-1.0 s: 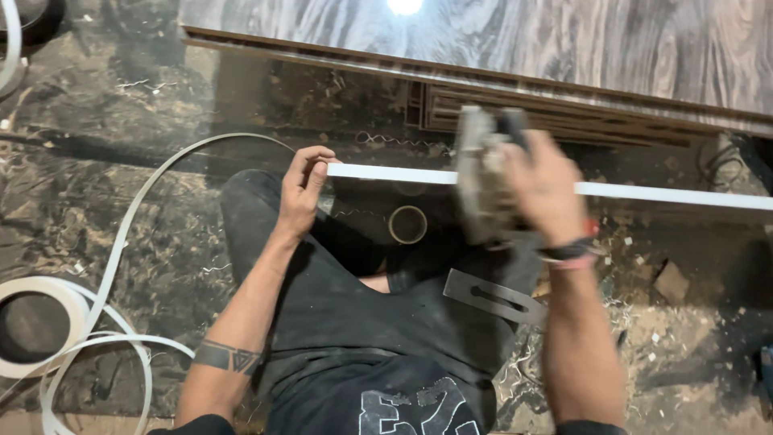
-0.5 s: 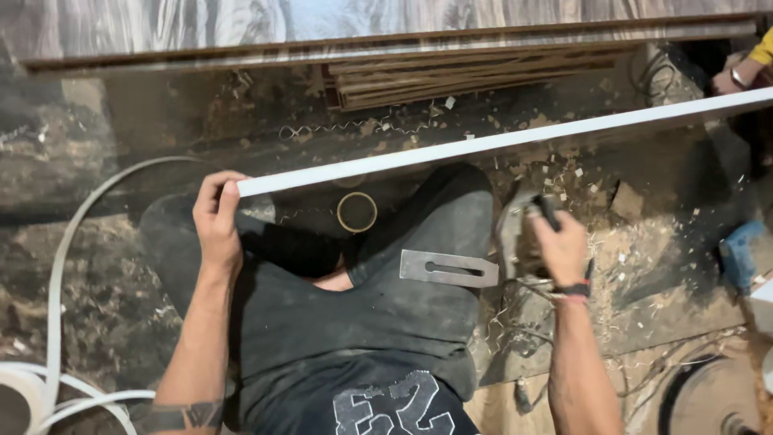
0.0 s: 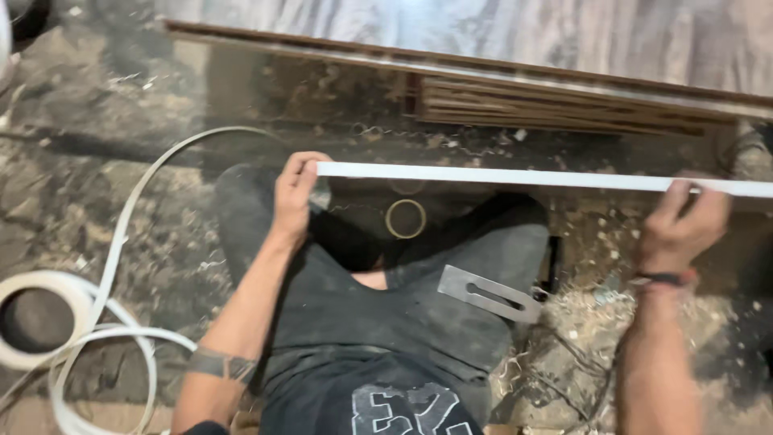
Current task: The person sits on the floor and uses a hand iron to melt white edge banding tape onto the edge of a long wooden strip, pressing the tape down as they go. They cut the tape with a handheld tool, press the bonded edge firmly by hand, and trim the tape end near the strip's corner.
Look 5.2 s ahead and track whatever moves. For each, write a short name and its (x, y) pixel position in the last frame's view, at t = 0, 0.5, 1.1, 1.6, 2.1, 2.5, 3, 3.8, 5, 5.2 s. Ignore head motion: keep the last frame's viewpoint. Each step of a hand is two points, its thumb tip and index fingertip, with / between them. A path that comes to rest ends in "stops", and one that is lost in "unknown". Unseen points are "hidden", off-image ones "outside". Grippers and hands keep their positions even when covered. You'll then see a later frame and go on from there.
long wooden strip with white edge: (543, 184) (494, 176) (517, 173) (531, 174) (527, 174) (488, 169) (400, 170) (329, 161) (349, 164) (350, 161)
flat slotted metal blade: (489, 295) (489, 295) (489, 295) (489, 295) (489, 295) (489, 295) (489, 295) (453, 274) (373, 98) (375, 91)
left hand: (315, 163)/(326, 161) (337, 174)/(337, 155) (335, 167)/(329, 153) (387, 138)/(377, 107) (444, 175)/(460, 131) (326, 166)/(326, 121) (117, 136)/(107, 85) (433, 268)/(429, 262) (420, 153)/(436, 157) (425, 148)/(437, 151)
right hand: (679, 189)/(674, 193) (264, 152)/(270, 105) (549, 127)/(550, 128) (566, 144)/(560, 149) (570, 141)/(575, 137) (500, 157)/(511, 142) (524, 192)/(547, 173) (590, 199)/(606, 179) (614, 194)/(653, 177) (615, 192)/(653, 174)

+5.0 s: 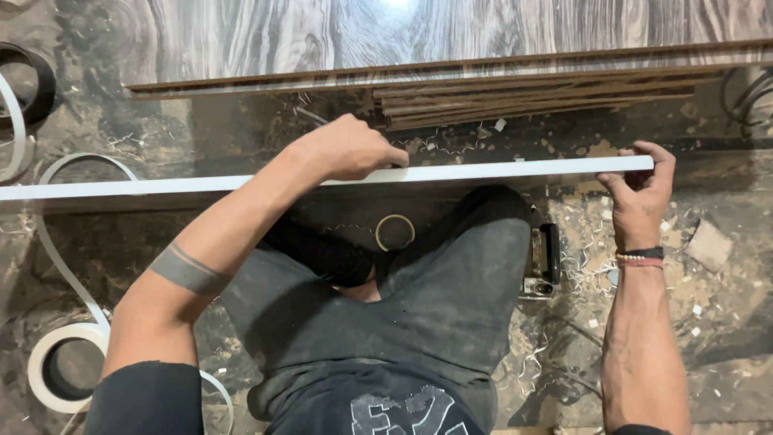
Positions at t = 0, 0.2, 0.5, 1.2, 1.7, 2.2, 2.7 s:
long wooden strip with white edge: (326, 185) (327, 183) (330, 183) (365, 187) (351, 181) (259, 180) (307, 191)
flat slotted metal blade: (321, 121) (322, 113) (339, 121) (573, 120) (452, 118) (420, 117) (516, 155)
left hand: (381, 164)/(400, 165) (385, 159)/(400, 159) (406, 163)/(414, 159) (654, 161)/(649, 155) (456, 123)/(465, 104) (358, 156)/(346, 104) (364, 194)/(344, 183)
right hand: (600, 171)/(637, 145) (601, 169)/(637, 143) (601, 171)/(636, 147) (604, 168)/(633, 146) (605, 173)/(659, 128) (434, 118)/(416, 93) (542, 157)/(515, 147)

